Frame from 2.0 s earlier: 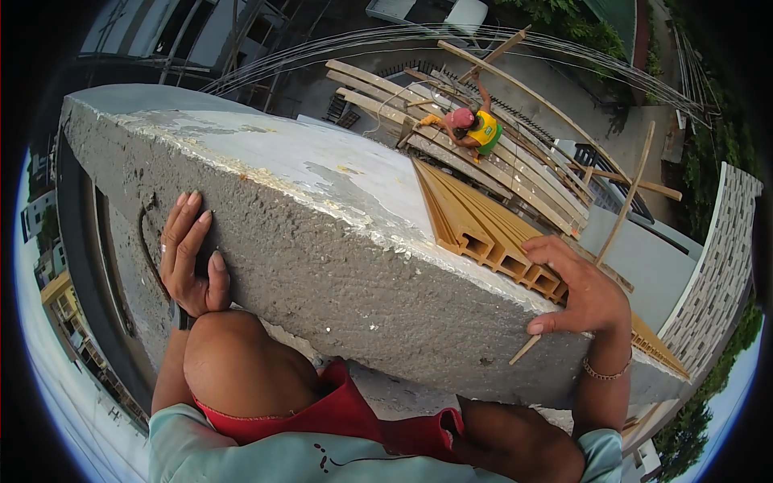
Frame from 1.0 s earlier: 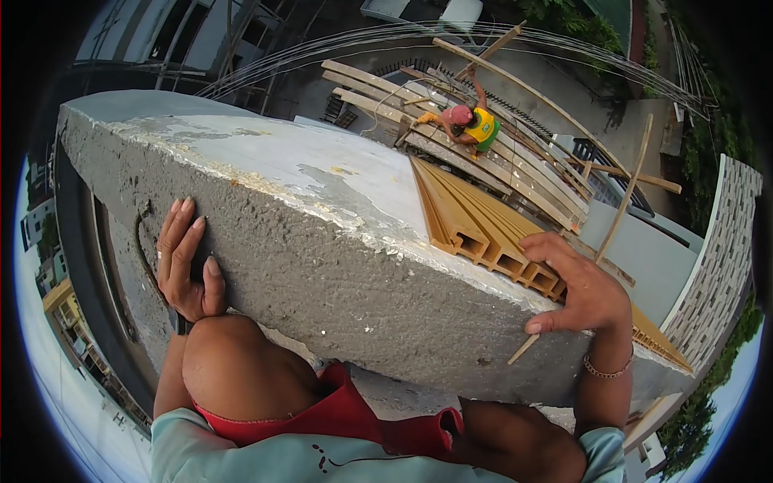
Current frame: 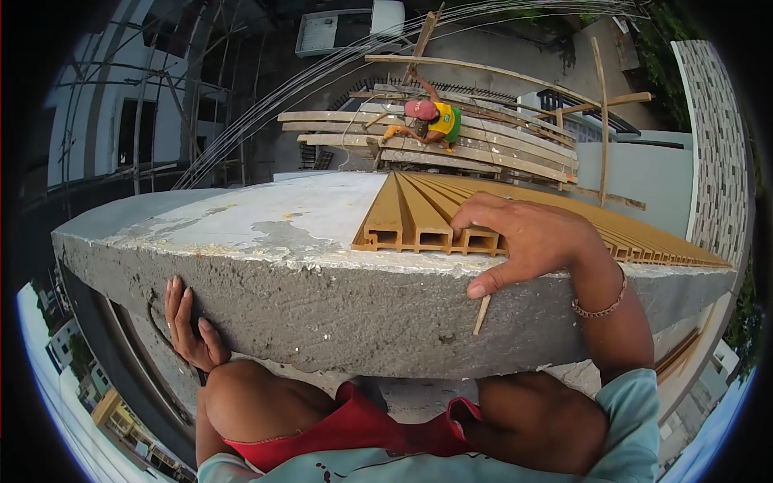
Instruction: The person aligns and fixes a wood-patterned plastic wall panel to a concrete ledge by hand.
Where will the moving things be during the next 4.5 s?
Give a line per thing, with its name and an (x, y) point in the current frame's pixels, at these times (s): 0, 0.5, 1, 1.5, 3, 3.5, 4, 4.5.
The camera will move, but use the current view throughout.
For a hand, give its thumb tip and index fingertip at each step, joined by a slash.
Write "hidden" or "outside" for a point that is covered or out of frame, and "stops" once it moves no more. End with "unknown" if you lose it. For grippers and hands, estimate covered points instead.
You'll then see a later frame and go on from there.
wood-patterned fluted plastic wall panel: (428, 217) (442, 216) (445, 213) (429, 215) (402, 227) (426, 233) (418, 237) (427, 233)
left hand: (199, 317)/(186, 286) (208, 319)/(180, 283) (210, 318)/(183, 281) (212, 318)/(185, 283) (224, 314)/(200, 280) (222, 311)/(197, 279) (230, 308)/(202, 275) (237, 358)/(207, 325)
right hand: (475, 297)/(461, 229) (471, 296)/(459, 234) (469, 291)/(457, 234) (461, 304)/(464, 238) (462, 273)/(464, 224) (460, 270)/(459, 222) (457, 274)/(461, 229) (453, 274)/(461, 228)

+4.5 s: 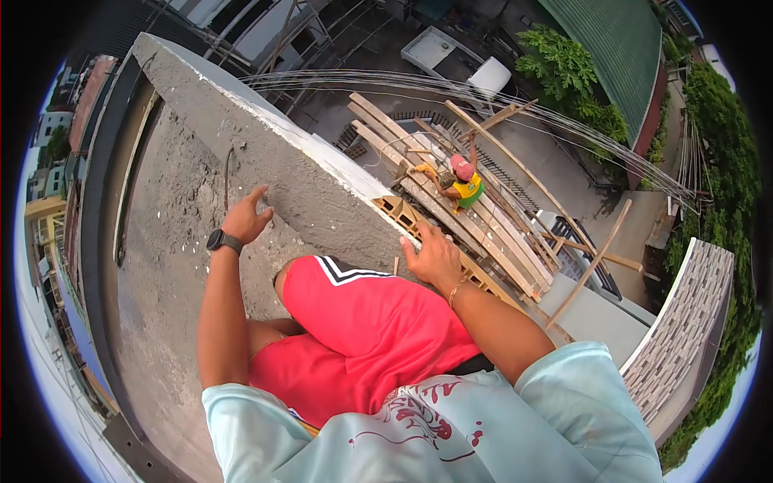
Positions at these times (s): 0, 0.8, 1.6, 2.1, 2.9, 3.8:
left hand: (267, 210)/(263, 183) (248, 220)/(240, 211) (242, 225)/(235, 216) stops

